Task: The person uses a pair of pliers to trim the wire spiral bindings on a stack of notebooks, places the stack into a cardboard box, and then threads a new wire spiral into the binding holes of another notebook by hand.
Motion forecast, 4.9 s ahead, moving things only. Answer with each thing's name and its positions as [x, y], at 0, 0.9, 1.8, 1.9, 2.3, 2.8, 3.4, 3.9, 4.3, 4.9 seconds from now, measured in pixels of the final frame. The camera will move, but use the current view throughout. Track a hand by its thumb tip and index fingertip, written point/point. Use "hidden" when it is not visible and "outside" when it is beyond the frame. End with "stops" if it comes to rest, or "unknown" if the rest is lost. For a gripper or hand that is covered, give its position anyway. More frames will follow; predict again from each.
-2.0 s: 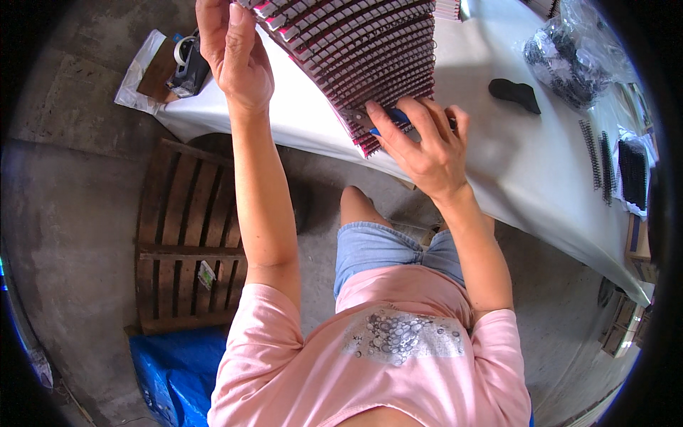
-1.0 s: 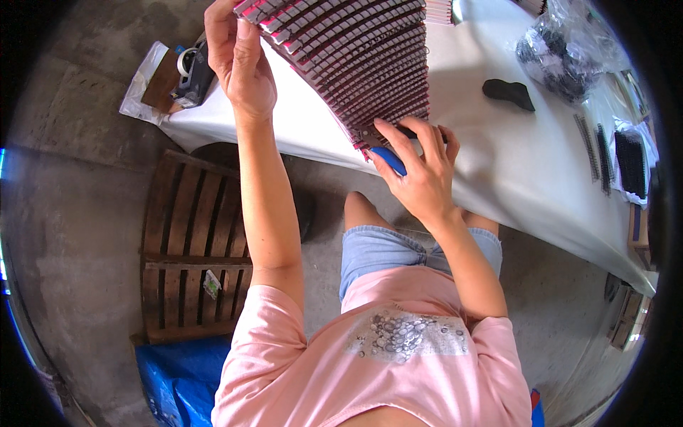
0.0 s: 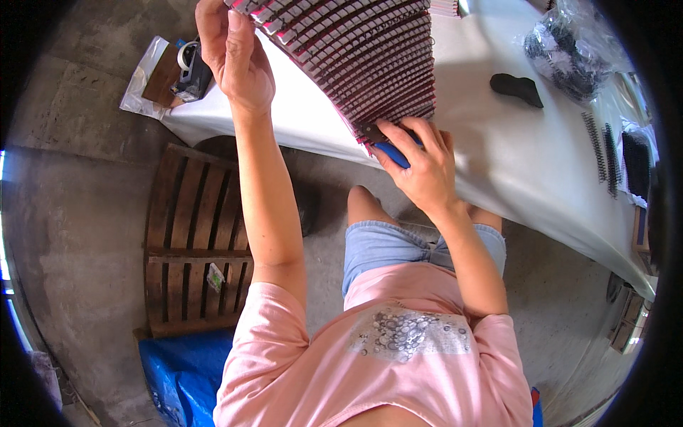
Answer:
blue-handled pliers: [390, 147] [387, 152] [401, 131] [401, 131] [404, 130] [399, 134] [387, 160] stops
right hand: [379, 151]/[381, 126] [379, 156]/[380, 127] [397, 140]/[381, 126] [400, 139]/[383, 125] [399, 138]/[379, 127] [391, 143]/[377, 127] [373, 159]/[375, 146] [383, 163]/[388, 134] [376, 161]/[381, 135] [377, 166]/[387, 138]

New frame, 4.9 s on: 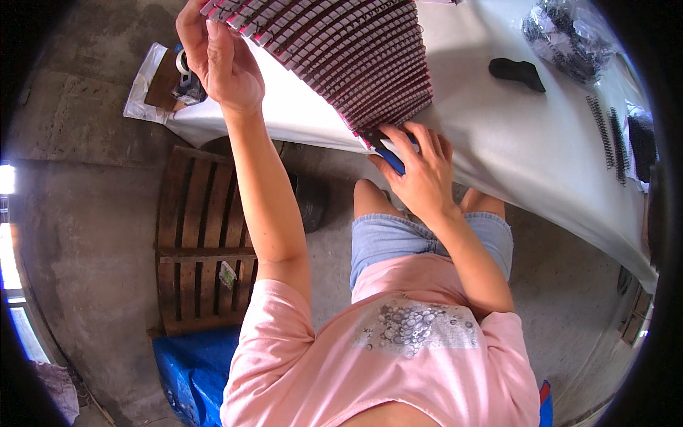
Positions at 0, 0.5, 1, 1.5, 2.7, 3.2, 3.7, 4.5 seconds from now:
blue-handled pliers: [388, 153] [382, 171] [383, 158] [378, 158] [391, 164] [394, 175] [395, 164] [396, 175]
right hand: [378, 158]/[386, 129] [363, 159]/[372, 142] [370, 161]/[382, 136] [366, 163]/[372, 155] [382, 169]/[393, 142] [381, 164]/[383, 156] [392, 172]/[397, 145] [382, 171]/[386, 165]

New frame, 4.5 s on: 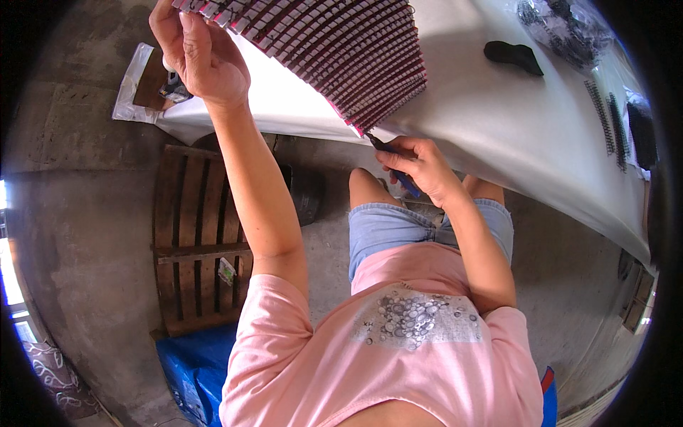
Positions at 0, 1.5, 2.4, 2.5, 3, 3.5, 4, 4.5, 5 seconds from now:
stack of pink spiral notebooks: [337, 47] outside [390, 29] [394, 47] [393, 76] [447, 24] outside outside [531, 0]
blue-handled pliers: [393, 162] [486, 128] [540, 127] stops
left hand: [175, 31]/outside [199, 38]/outside [343, 50]/[370, 53] unknown
right hand: [378, 158]/[382, 152] [468, 136]/[486, 110] [461, 109]/[432, 108] [456, 107]/[425, 108] [423, 82]/[393, 76] [480, 41]/[452, 33] [523, 11]/[501, 7] [531, 1]/outside [529, 16]/[514, 15]

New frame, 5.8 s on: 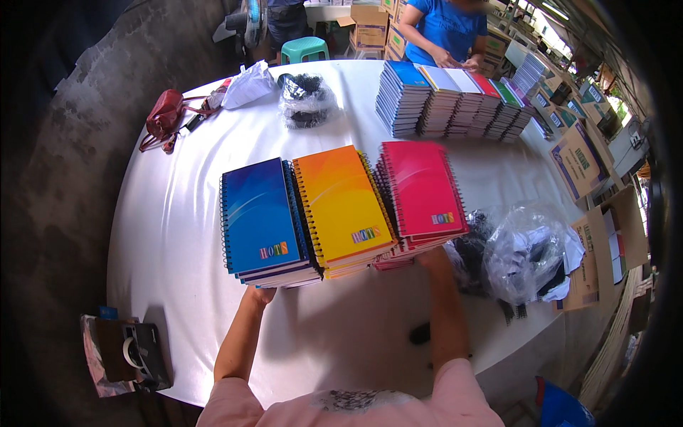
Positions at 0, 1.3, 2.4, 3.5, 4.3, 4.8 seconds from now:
stack of pink spiral notebooks: [419, 200] [399, 202] [413, 205] stops
left hand: [269, 257]/[281, 249] [249, 257]/[270, 247] [203, 215]/[238, 196] [464, 373]/[471, 344] [627, 239]/[614, 230] [619, 263]/[590, 258]
right hand: [432, 215]/[413, 207] [439, 209]/[410, 198] [487, 195]/[450, 152] [429, 389]/[434, 363] [539, 390]/[548, 376] [606, 319]/[628, 287]

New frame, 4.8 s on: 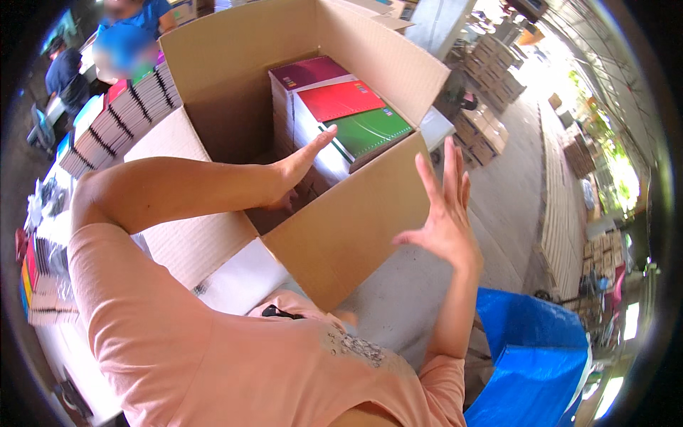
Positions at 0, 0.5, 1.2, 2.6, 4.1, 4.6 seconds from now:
stack of green notebooks: [365, 137] [351, 130] [362, 135] [360, 133] [228, 143] [100, 357]
left hand: [341, 129]/[302, 156] [319, 122]/[332, 146] [343, 122]/[353, 140] [358, 122]/[361, 147] [154, 165]/[194, 155] [92, 395]/[103, 368]
right hand: [401, 239]/[415, 157] [394, 112]/[418, 74] [407, 102]/[394, 119] [403, 112]/[390, 117] [402, 99]/[393, 107] [400, 85]/[399, 85]

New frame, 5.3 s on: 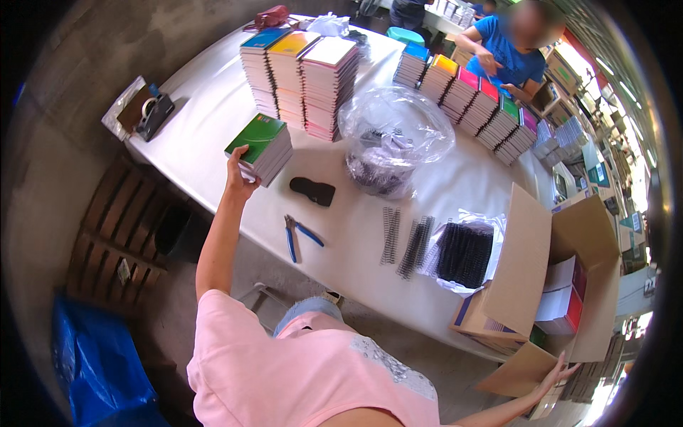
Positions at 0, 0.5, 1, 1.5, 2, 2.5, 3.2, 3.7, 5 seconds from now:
stack of green notebooks: [259, 148] [267, 144] [306, 151] stops
stack of green notebooks: [538, 337] [538, 337] [538, 337] [538, 337] [524, 328] [514, 333] [523, 337] [516, 337] [510, 325]
left hand: [245, 146]/[252, 150] [253, 139]/[261, 139] [315, 106]/[307, 76] [547, 342]/[537, 327] [532, 316]/[514, 317] [517, 328]/[505, 331] [526, 334]/[514, 337] [521, 330]/[503, 332] [508, 324]/[498, 320]
right hand: [568, 354]/[581, 359] [559, 362]/[575, 371] [574, 354]/[579, 361] [575, 341]/[561, 347] [570, 343]/[562, 345] [568, 346]/[567, 343] [569, 346]/[565, 347] [565, 347]/[562, 348] [564, 344]/[562, 345]

